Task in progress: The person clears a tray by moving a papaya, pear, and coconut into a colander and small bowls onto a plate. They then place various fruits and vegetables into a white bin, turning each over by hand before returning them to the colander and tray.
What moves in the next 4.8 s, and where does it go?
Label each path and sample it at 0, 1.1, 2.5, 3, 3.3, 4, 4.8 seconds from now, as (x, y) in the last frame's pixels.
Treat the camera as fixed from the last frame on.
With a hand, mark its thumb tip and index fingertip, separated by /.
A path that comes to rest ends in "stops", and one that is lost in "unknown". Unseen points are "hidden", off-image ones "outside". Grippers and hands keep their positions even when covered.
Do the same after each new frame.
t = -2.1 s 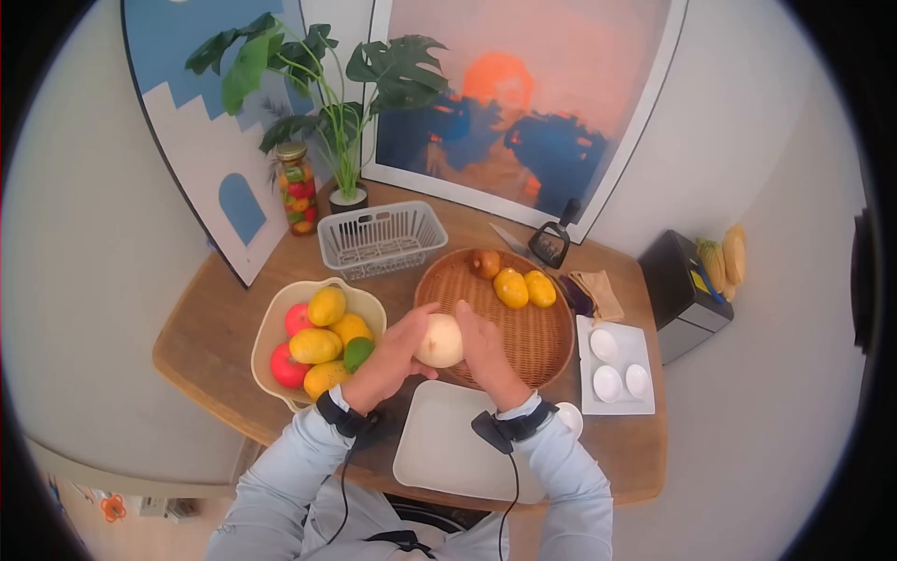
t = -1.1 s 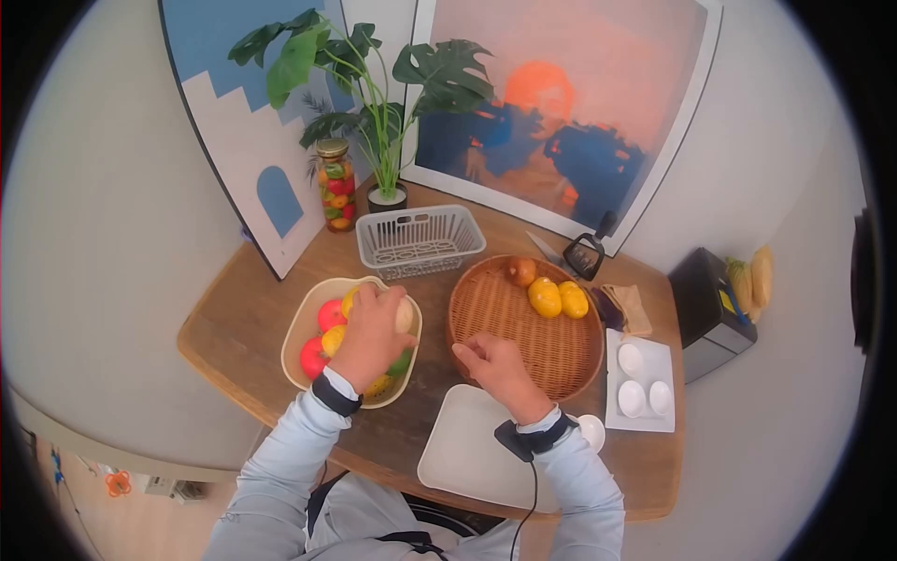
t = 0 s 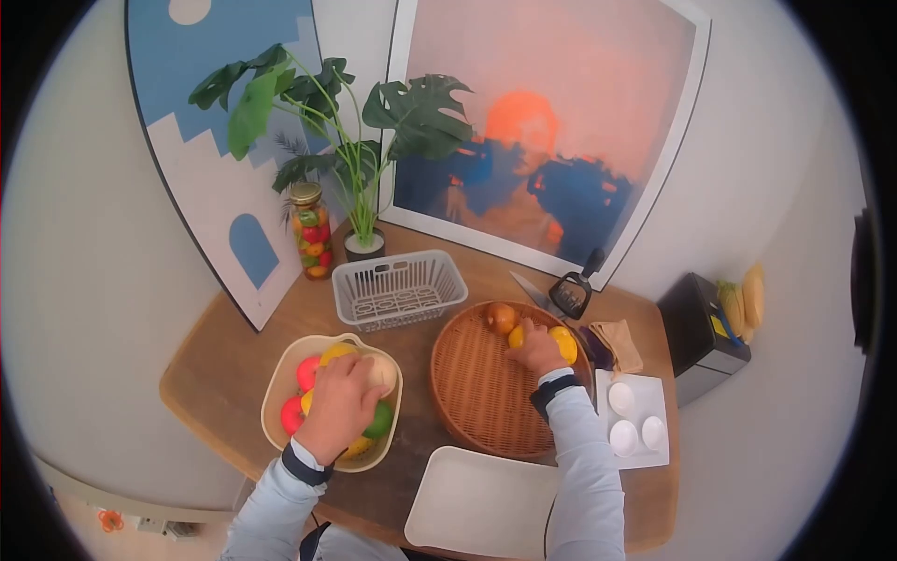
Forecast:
yellow ridged papaya: (524, 338) (457, 415) (373, 382) (301, 371) (290, 372) stops
brown pear: (500, 318) (500, 318) (500, 318) (500, 318) (500, 318) (492, 318) (410, 416)
left hand: (381, 392)/(373, 363) (452, 404)/(447, 387) (368, 399)/(354, 362) (295, 395)/(276, 354) (294, 408)/(265, 361) (276, 403)/(258, 359) (402, 411)/(413, 383)
right hand: (509, 352)/(525, 325) (477, 388)/(456, 409) (455, 418)/(451, 409) (448, 424)/(446, 419) (501, 377)/(501, 364) (485, 343)/(485, 319) (411, 442)/(410, 388)

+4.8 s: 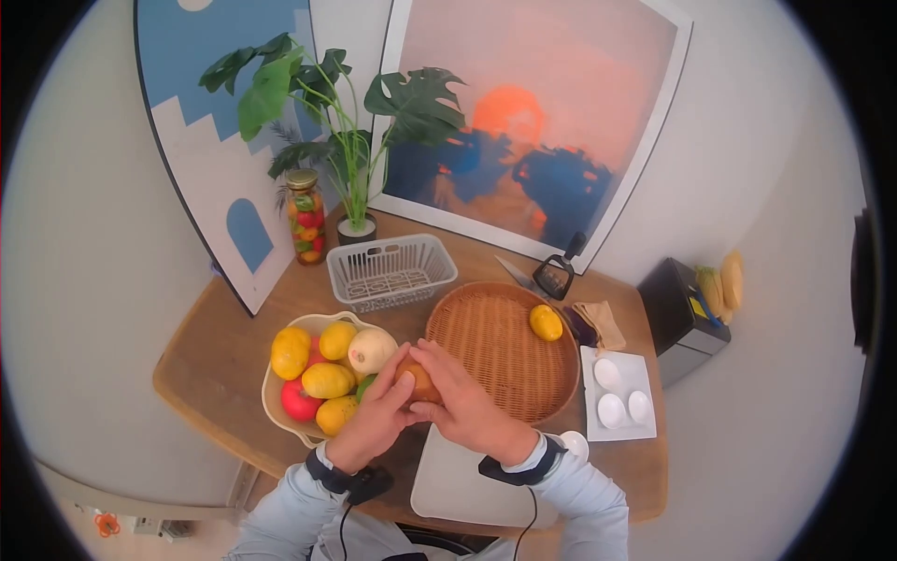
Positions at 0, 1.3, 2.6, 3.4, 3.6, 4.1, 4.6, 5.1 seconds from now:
yellow-orange papaya: (545, 323) (545, 323) (516, 306) (401, 413) (380, 400) (347, 406) stops
brown pear: (415, 380) (291, 392) (289, 402) stops
left hand: (408, 375)/(415, 351) (298, 409)/(265, 369) (309, 433)/(236, 368) (416, 440)/(404, 380) (393, 426)/(378, 376) (351, 416)/(351, 374) (372, 430)/(363, 393) (462, 455)/(472, 427)
right hand: (417, 406)/(416, 351) (495, 413)/(499, 401) (507, 314)/(520, 291) (407, 399)/(394, 397) (395, 399)/(389, 382) (359, 398)/(354, 374) (456, 402)/(457, 380) (581, 453)/(592, 461)

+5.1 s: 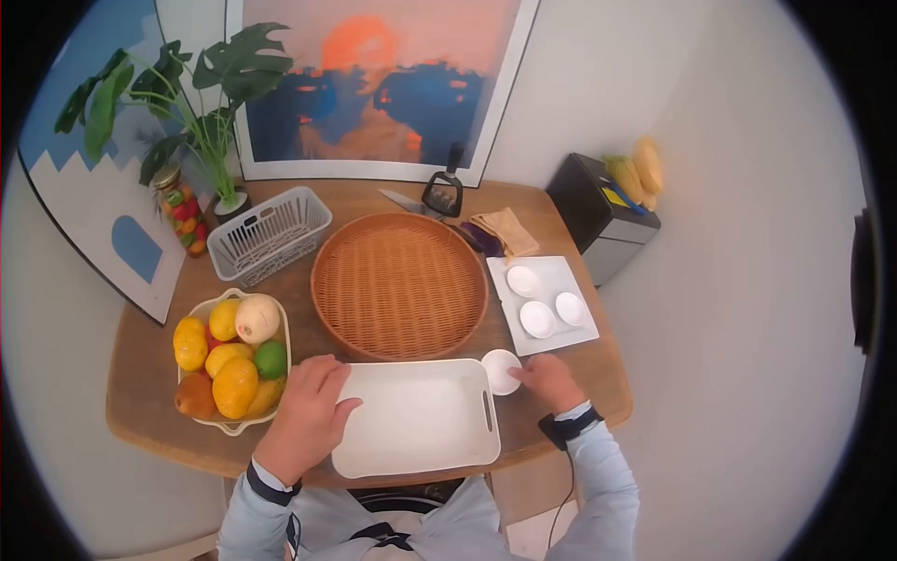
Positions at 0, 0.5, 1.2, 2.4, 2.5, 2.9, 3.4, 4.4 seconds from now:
small white dish: (500, 372) (524, 370) (430, 299) (367, 234) stops
small white dish: hidden (514, 378) (514, 378) (528, 366) (529, 350) (490, 314) (420, 301) (446, 263)
left hand: (353, 405)/(349, 373) (394, 399)/(393, 368) (415, 292)/(422, 294) (390, 252)/(381, 252) (421, 263)/(411, 265) (474, 310)/(476, 316) (407, 293)/(406, 298) (384, 269)/(382, 267)
right hand: (512, 372)/(529, 378) (540, 362)/(545, 369) (488, 322)/(489, 331) (542, 359)/(551, 364) (547, 347)/(553, 355) (510, 312)/(511, 321) (532, 361)/(532, 367) (525, 378)/(532, 381)

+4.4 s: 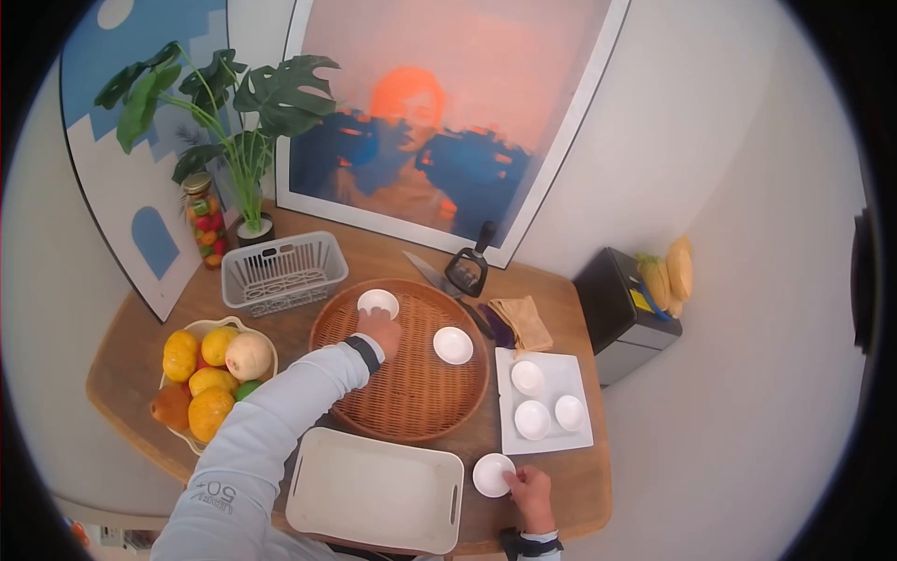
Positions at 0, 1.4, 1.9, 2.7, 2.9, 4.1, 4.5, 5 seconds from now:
small white dish: (378, 304) (343, 335) stops
small white dish: (453, 345) (453, 345) (454, 364) (451, 376) stops
small white dish: (493, 474) (493, 474) (496, 486) (464, 380) (412, 343) (402, 315) (408, 306) (415, 306)
left hand: (389, 337)/(388, 334) (412, 347)/(407, 341) (439, 358)/(442, 352) (448, 378)/(453, 384) (401, 339)/(407, 344) (395, 389)/(380, 372) (257, 424)/(254, 397) (175, 397)/(170, 374)
right hand: (506, 474)/(513, 477) (503, 478)/(509, 480) (507, 488)/(511, 490) (483, 385)/(485, 393) (434, 425)/(444, 415) (447, 388)/(456, 373) (422, 357)/(422, 336) (278, 386)/(275, 365)

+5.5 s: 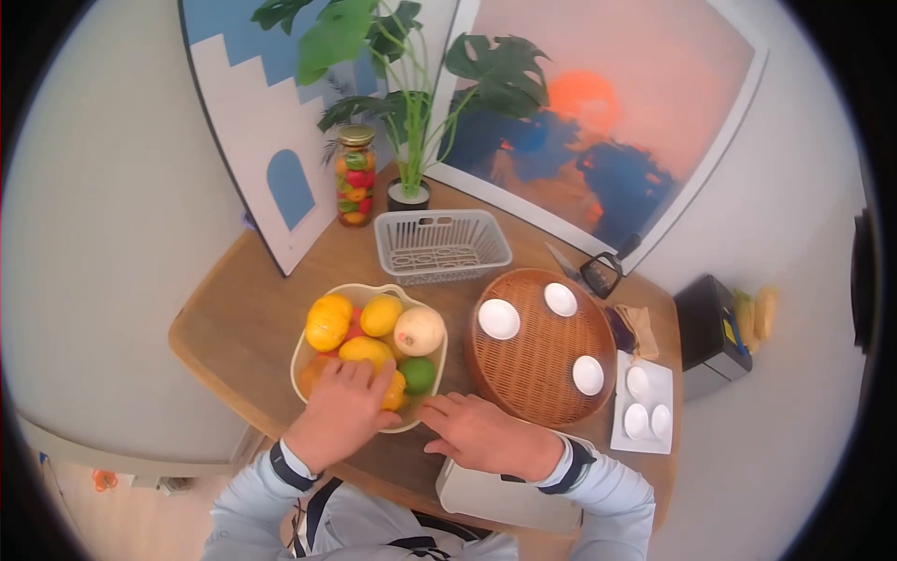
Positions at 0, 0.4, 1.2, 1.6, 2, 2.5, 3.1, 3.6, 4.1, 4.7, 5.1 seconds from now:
cream-white round coconut: (419, 332) (419, 332) (419, 332) (419, 332) (419, 332) (419, 332) (419, 332) (419, 332) (419, 332) (419, 332) (408, 367)
green lime: (416, 374) (416, 374) (416, 374) (416, 374) (419, 366) (446, 371) (601, 465) (647, 423) (638, 424) stops
left hand: (395, 421)/(389, 373) (394, 409)/(379, 354) (344, 407)/(340, 395) (422, 409)/(444, 382) (425, 397)/(446, 375) (457, 404)/(469, 354) (605, 467)/(613, 457) (642, 447)/(629, 439) (589, 438)/(589, 412) (341, 384)/(325, 347) (364, 419)/(353, 371)
right hand: (431, 449)/(429, 424) (530, 477)/(533, 448) (580, 518)/(588, 502) (587, 493)/(595, 477) (583, 497)/(592, 481) (577, 504)/(587, 485) (592, 486)/(623, 450) (637, 432)/(659, 414) (634, 439)/(660, 422) (586, 422)/(594, 401) (416, 387)/(399, 348)

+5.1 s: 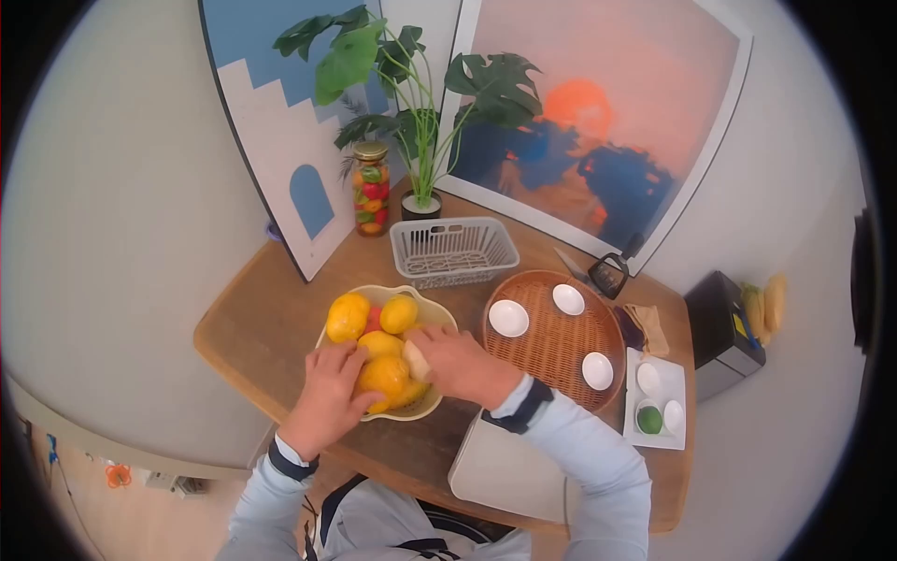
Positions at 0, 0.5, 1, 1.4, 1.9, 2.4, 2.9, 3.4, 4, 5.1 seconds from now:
cream-white round coconut: (421, 358) (425, 337) (426, 350) (425, 365) (417, 361) (506, 437) (521, 475) stops
yellow-orange papaya: (383, 380) (391, 380) (393, 388) (393, 388) (397, 390) (467, 447) (490, 461) (490, 438) stops
yellow lemon: (398, 313) (398, 313) (398, 313) (398, 313) (398, 313) (398, 313) (398, 313) (411, 313) (393, 298) (500, 464)
yellow lemon: (380, 346) (380, 346) (380, 346) (380, 346) (380, 346) (380, 346) (380, 346) (387, 353) (379, 349) (547, 425)
left hand: (377, 401)/(368, 354) (374, 404)/(368, 357) (357, 385)/(350, 338) (346, 362)/(331, 324) (388, 420)/(402, 373) (461, 468)/(477, 424) (484, 475)/(503, 437) (409, 326)/(417, 305) (394, 299)/(403, 282) (490, 482)/(523, 453)
right hand: (427, 375)/(412, 338) (425, 360)/(419, 314) (424, 370)/(416, 330) (406, 343)/(400, 306) (418, 377)/(409, 344) (514, 457)/(504, 419) (520, 473)/(520, 445) (409, 373)/(393, 340) (382, 370)/(365, 331) (528, 450)/(548, 403)

